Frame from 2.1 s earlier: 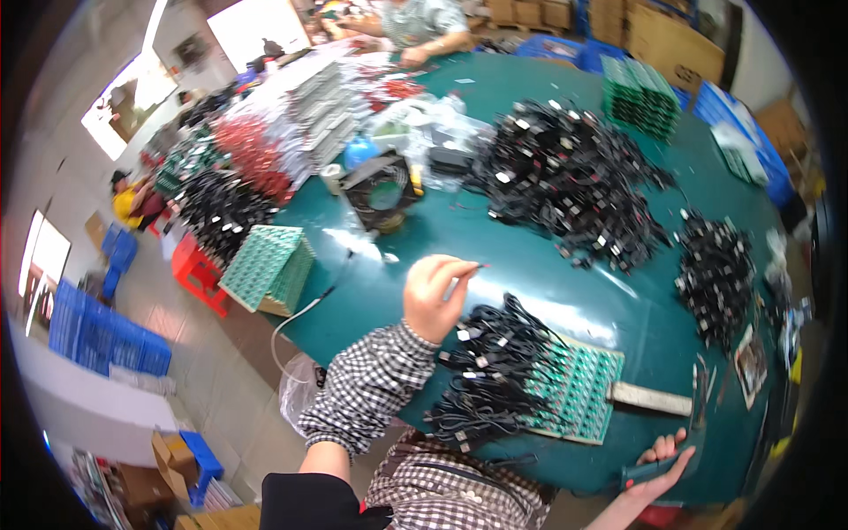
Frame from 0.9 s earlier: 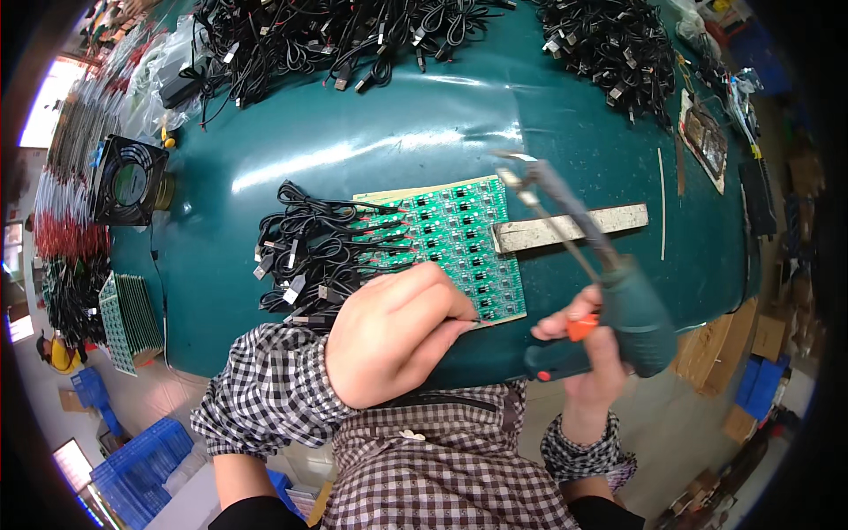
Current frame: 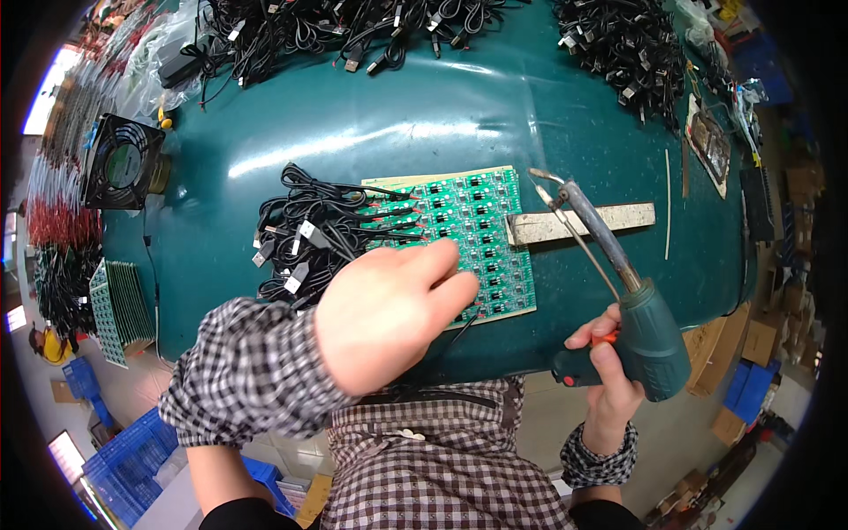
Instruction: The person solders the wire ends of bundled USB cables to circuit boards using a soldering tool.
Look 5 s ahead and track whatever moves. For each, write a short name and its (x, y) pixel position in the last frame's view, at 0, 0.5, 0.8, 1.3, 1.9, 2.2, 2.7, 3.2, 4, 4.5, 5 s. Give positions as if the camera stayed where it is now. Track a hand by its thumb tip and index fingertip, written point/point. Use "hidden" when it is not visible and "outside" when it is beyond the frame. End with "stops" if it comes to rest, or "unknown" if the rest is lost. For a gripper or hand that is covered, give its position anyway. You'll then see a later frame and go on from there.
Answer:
green soldering gun: (647, 325) (654, 364) (639, 374) (618, 380) (610, 381) (610, 381) (608, 381) (615, 382) (624, 377) (614, 385) (612, 387)
bundled black USB cable: (331, 244) (337, 242) (338, 242) (336, 242) (336, 242) (334, 243) (334, 242) (333, 243) (334, 260) stops
left hand: (441, 305)/(450, 295) (457, 286)/(457, 276) (459, 280)/(457, 273) (457, 279)/(457, 269) (457, 281)/(457, 271) (456, 281)/(456, 271) (456, 281)/(457, 273) (458, 281)/(458, 271) (456, 289)/(458, 277) stops
right hand: (595, 348)/(612, 301) (629, 389)/(616, 339) (608, 405)/(614, 350) (577, 416)/(591, 372) (559, 421)/(581, 372) (557, 419)/(579, 372) (563, 417)/(582, 370) (564, 421)/(581, 378) (587, 410)/(596, 359) (572, 421)/(579, 388) (571, 421)/(580, 385)

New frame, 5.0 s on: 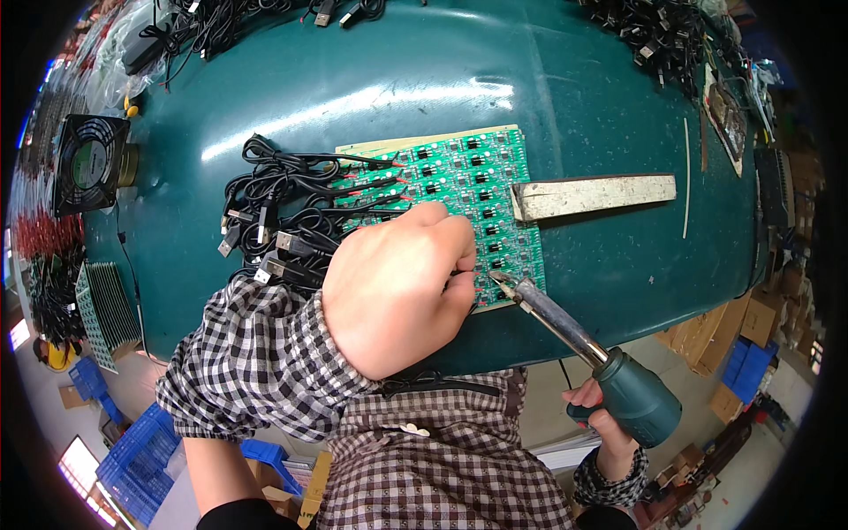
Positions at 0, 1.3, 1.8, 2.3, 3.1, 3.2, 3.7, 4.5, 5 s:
green soldering gun: (625, 380) (626, 383) (672, 337) (691, 264) (689, 267) (689, 264) (692, 267) (668, 278) (666, 265)
bundled black USB cable: (309, 250) hidden (309, 252) (316, 288) stops
bundled black USB cable: hidden hidden hidden (269, 139) (315, 99) (319, 100) (274, 230) (339, 362) (346, 360)
right hand: (580, 419)/(589, 376) (576, 421)/(589, 375) (664, 358)/(634, 309) (698, 286)/(665, 252) (696, 284)/(663, 253) (695, 281)/(663, 249) (696, 292)/(663, 255) (548, 317)/(602, 238) (575, 317)/(604, 243)

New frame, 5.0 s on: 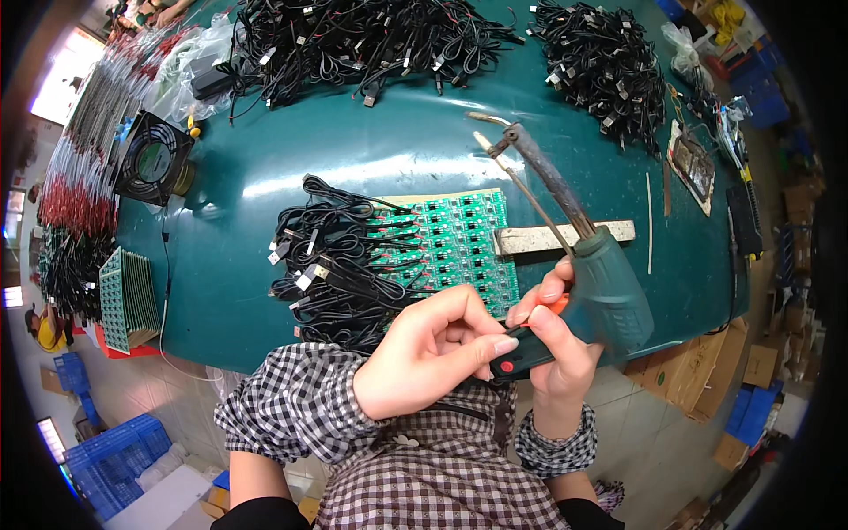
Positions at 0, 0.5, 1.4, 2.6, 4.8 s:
green soldering gun: (604, 272) (596, 282) (586, 309) (624, 354) (601, 373)
bundled black USB cable: (368, 331) (365, 346) (364, 346) (333, 261) hidden
left hand: (503, 346)/(492, 340) (497, 347)/(483, 338) (486, 355)/(481, 349) (449, 280)/(444, 274) unknown
right hand: (536, 313)/(556, 262) (527, 324)/(552, 272) (508, 332)/(526, 316) (596, 378)/(587, 341) (559, 402)/(577, 364)

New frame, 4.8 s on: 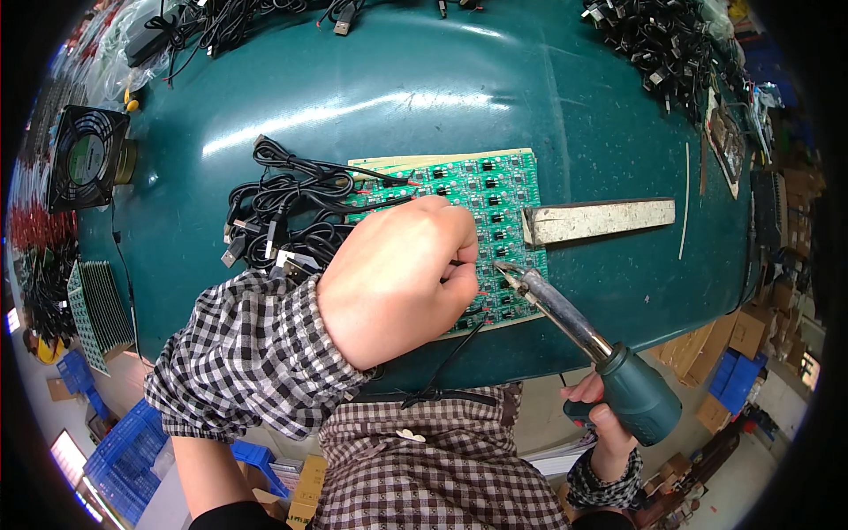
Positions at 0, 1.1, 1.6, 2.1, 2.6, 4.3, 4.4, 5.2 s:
green soldering gun: (627, 378) (640, 375) (640, 377) (637, 382) (622, 387) (625, 383) (647, 367) (682, 270)
bundled black USB cable: hidden (313, 278) (311, 280) (311, 281) (312, 282) (312, 281) (312, 281) (325, 297)
right hand: (582, 412)/(599, 360) (612, 406)/(597, 364) (612, 409)/(595, 369) (608, 413)/(594, 365) (581, 420)/(589, 374) (576, 418)/(591, 372) (624, 389)/(611, 339) (684, 289)/(653, 261)

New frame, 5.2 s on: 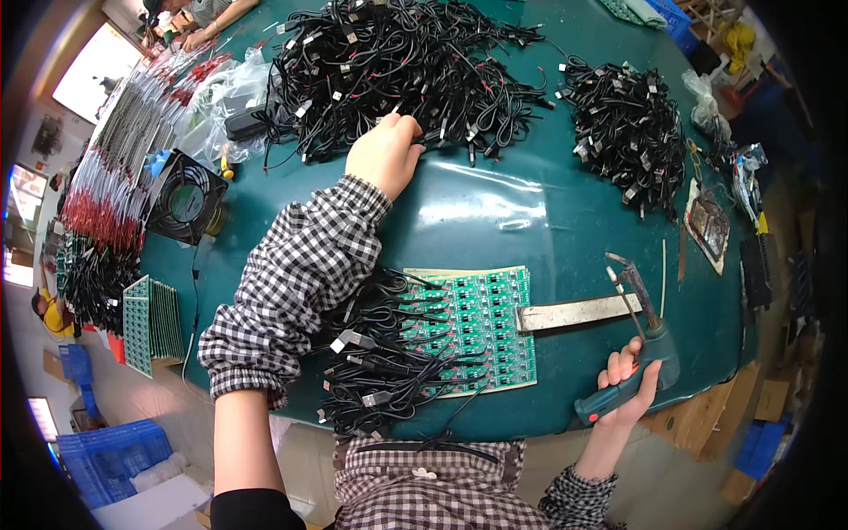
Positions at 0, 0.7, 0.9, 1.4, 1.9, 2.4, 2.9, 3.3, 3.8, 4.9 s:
green soldering gun: (657, 347) (659, 352) (659, 348) (660, 349) (623, 354) (611, 339) (613, 372) (600, 386) (602, 387) (639, 406)
bundled black USB cable: (413, 132) (369, 197) (363, 222) (374, 207) (466, 400) (475, 407) (475, 403) (392, 395) (392, 395) (379, 313)
left hand: (420, 144)/(413, 132) (347, 202)/(357, 186) (338, 227)/(348, 211) (382, 207)/(379, 196) (495, 415)/(491, 404) (508, 403)/(506, 396) (509, 401)/(505, 394) (512, 407)/(505, 401) (508, 405)/(504, 398) (478, 340)/(477, 332)
right hand: (660, 362)/(633, 344) (660, 364)/(637, 347) (660, 359)/(637, 343) (662, 360)/(638, 343) (554, 397)/(576, 342) (539, 385)/(565, 333) (532, 400)/(558, 362) (526, 389)/(541, 376) (532, 392)/(545, 383) (612, 424)/(612, 387)

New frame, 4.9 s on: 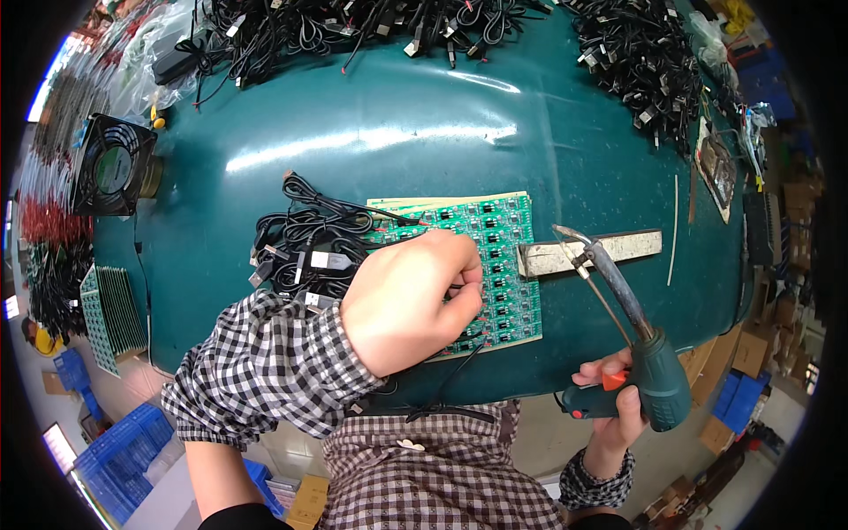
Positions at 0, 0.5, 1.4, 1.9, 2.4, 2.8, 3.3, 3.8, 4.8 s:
green soldering gun: (656, 368) (638, 379) (617, 381) (613, 382) (619, 382) (627, 380) (630, 378) (618, 390) (607, 394)
bundled black USB cable: (334, 265) (336, 267) (338, 268) (337, 267) (336, 267) (335, 268) (336, 283) (339, 285) hidden
right hand: (627, 389)/(624, 341) (609, 406)/(600, 370) (568, 413)/(590, 365) (563, 414)/(585, 368) (569, 413)/(591, 368) (585, 415)/(594, 367) (598, 408)/(594, 355) (579, 421)/(586, 378) (558, 423)/(576, 385)

